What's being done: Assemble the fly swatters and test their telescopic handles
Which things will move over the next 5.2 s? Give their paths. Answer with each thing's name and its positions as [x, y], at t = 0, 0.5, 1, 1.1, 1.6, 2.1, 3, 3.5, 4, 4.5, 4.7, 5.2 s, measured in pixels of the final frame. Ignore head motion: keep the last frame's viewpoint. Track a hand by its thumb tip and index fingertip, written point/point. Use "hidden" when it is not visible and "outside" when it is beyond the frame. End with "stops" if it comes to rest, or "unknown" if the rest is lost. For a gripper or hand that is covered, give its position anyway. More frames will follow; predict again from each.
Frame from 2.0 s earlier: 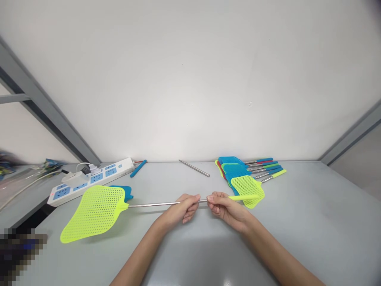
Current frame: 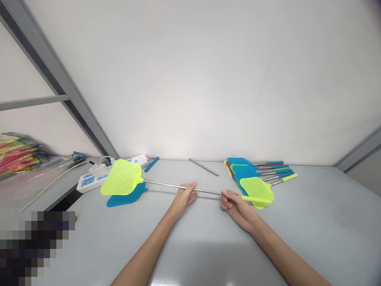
neon yellow telescopic fly swatter: [179, 187] [173, 193] [171, 194] [170, 195] [170, 195] [169, 195] [169, 196] [169, 195] [169, 194] [171, 194] [173, 196] [168, 206]
left hand: [197, 183]/[187, 195] [211, 191]/[204, 206] [211, 193]/[206, 208] [212, 193]/[206, 208] [213, 192]/[206, 205] [212, 191]/[205, 204] [215, 192]/[206, 201] [214, 191]/[205, 200] [211, 190]/[201, 198] [210, 191]/[202, 202] [211, 192]/[204, 205] [220, 198]/[222, 212]
right hand: [225, 192]/[227, 200] [219, 197]/[221, 205] [218, 196]/[220, 204] [218, 196]/[219, 203] [218, 195]/[218, 199] [220, 192]/[218, 195] [223, 192]/[223, 195] [224, 193]/[225, 194] [227, 192]/[228, 193] [225, 191]/[223, 200] [222, 194]/[223, 206] [219, 196]/[223, 212]

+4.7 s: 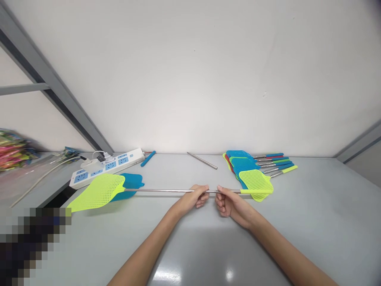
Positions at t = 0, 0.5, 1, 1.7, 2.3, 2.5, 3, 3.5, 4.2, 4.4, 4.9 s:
neon yellow telescopic fly swatter: [170, 191] [164, 201] [165, 196] [162, 188] [163, 187] [164, 186] [167, 185] [166, 183] [166, 181] [165, 180] [174, 180]
left hand: [209, 186]/[202, 199] [218, 192]/[220, 206] [217, 190]/[206, 202] [209, 187]/[198, 196] [203, 186]/[192, 195] [202, 184]/[192, 194] [197, 183]/[186, 191] [192, 181]/[181, 189] [185, 179]/[174, 186] [184, 179]/[173, 186] [188, 176]/[175, 185]
right hand: [221, 188]/[221, 199] [218, 190]/[221, 205] [220, 190]/[229, 203] [223, 188]/[233, 199] [224, 187]/[235, 197] [226, 185]/[236, 195] [229, 184]/[239, 193] [232, 183]/[242, 193] [235, 181]/[246, 190] [236, 180]/[247, 190] [239, 177]/[249, 188]

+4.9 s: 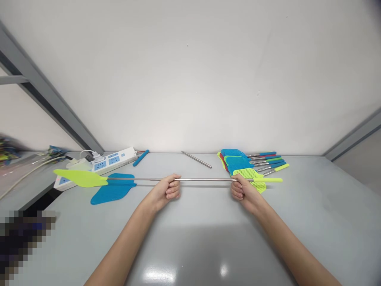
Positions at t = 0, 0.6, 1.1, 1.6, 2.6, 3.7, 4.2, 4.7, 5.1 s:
neon yellow telescopic fly swatter: [167, 180] [157, 185] [153, 183] [146, 187] [147, 181] [155, 174] [167, 179] [196, 184] [202, 183]
left hand: [181, 176]/[168, 185] [193, 182]/[185, 192] [183, 174]/[183, 193] [189, 183]/[180, 193] [178, 177]/[167, 188] [174, 170]/[168, 182] [185, 174]/[184, 186] [195, 180]/[194, 188] [188, 176]/[190, 184]
right hand: [232, 176]/[242, 187] [224, 182]/[233, 194] [224, 181]/[233, 195] [227, 182]/[240, 191] [235, 177]/[247, 186] [251, 168]/[257, 180] [240, 171]/[245, 181] [225, 180]/[221, 187] [225, 183]/[220, 180]

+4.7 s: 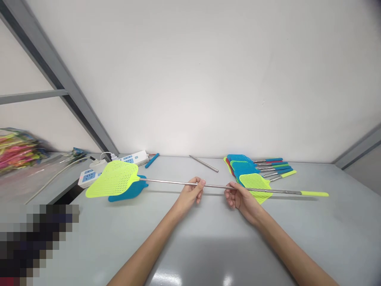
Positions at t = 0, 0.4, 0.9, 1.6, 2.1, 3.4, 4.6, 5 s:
neon yellow telescopic fly swatter: [205, 185] [210, 184] [233, 181] [240, 186] [248, 189] [240, 196] [246, 204] [240, 199]
left hand: [205, 181]/[203, 189] [198, 177]/[200, 185] [177, 170]/[182, 177] [188, 175]/[194, 183] [202, 183]/[206, 196] [210, 189]/[216, 209] [217, 198]/[217, 220] [216, 193]/[218, 215]
right hand: [233, 183]/[229, 189] [232, 185]/[228, 183] [251, 173]/[250, 180] [240, 179]/[233, 181] [237, 181]/[230, 186] [230, 190]/[239, 211] [224, 197]/[234, 221] [226, 190]/[237, 208]

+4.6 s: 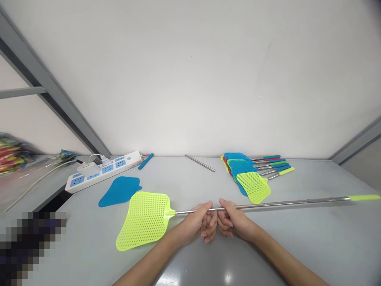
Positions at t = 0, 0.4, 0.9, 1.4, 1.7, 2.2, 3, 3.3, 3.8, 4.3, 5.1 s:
neon yellow telescopic fly swatter: [243, 207] [237, 202] [226, 195] [230, 193] [232, 193] [235, 198] [238, 203] [238, 201] [239, 202] [237, 200] [243, 201]
left hand: [212, 201]/[212, 226] [211, 196]/[213, 220] [202, 188]/[201, 206] [188, 180]/[193, 192] [197, 184]/[201, 200] [201, 190]/[203, 210] [208, 196]/[212, 219] [209, 197]/[214, 218] [206, 195]/[209, 214] [198, 189]/[206, 208] [205, 196]/[207, 220]
right hand: [220, 199]/[231, 225] [222, 192]/[233, 211] [228, 186]/[235, 205] [230, 185]/[237, 203] [233, 183]/[237, 202] [229, 188]/[234, 211] [226, 193]/[231, 217] [226, 192]/[231, 217] [224, 193]/[230, 217] [225, 192]/[231, 215] [225, 193]/[232, 219]

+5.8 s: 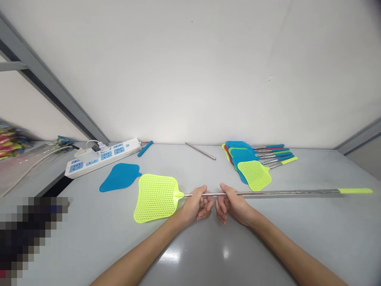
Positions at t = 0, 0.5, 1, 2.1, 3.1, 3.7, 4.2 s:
left hand: [207, 186]/[208, 210] [207, 183]/[211, 210] [193, 175]/[200, 187] [187, 176]/[197, 189] [193, 179]/[200, 192] [194, 184]/[199, 200] [198, 185]/[203, 205]
right hand: [222, 184]/[226, 211] [220, 182]/[224, 207] [223, 179]/[229, 201] [224, 180]/[230, 201] [224, 180]/[232, 201] [223, 183]/[230, 208] [222, 185]/[229, 211]

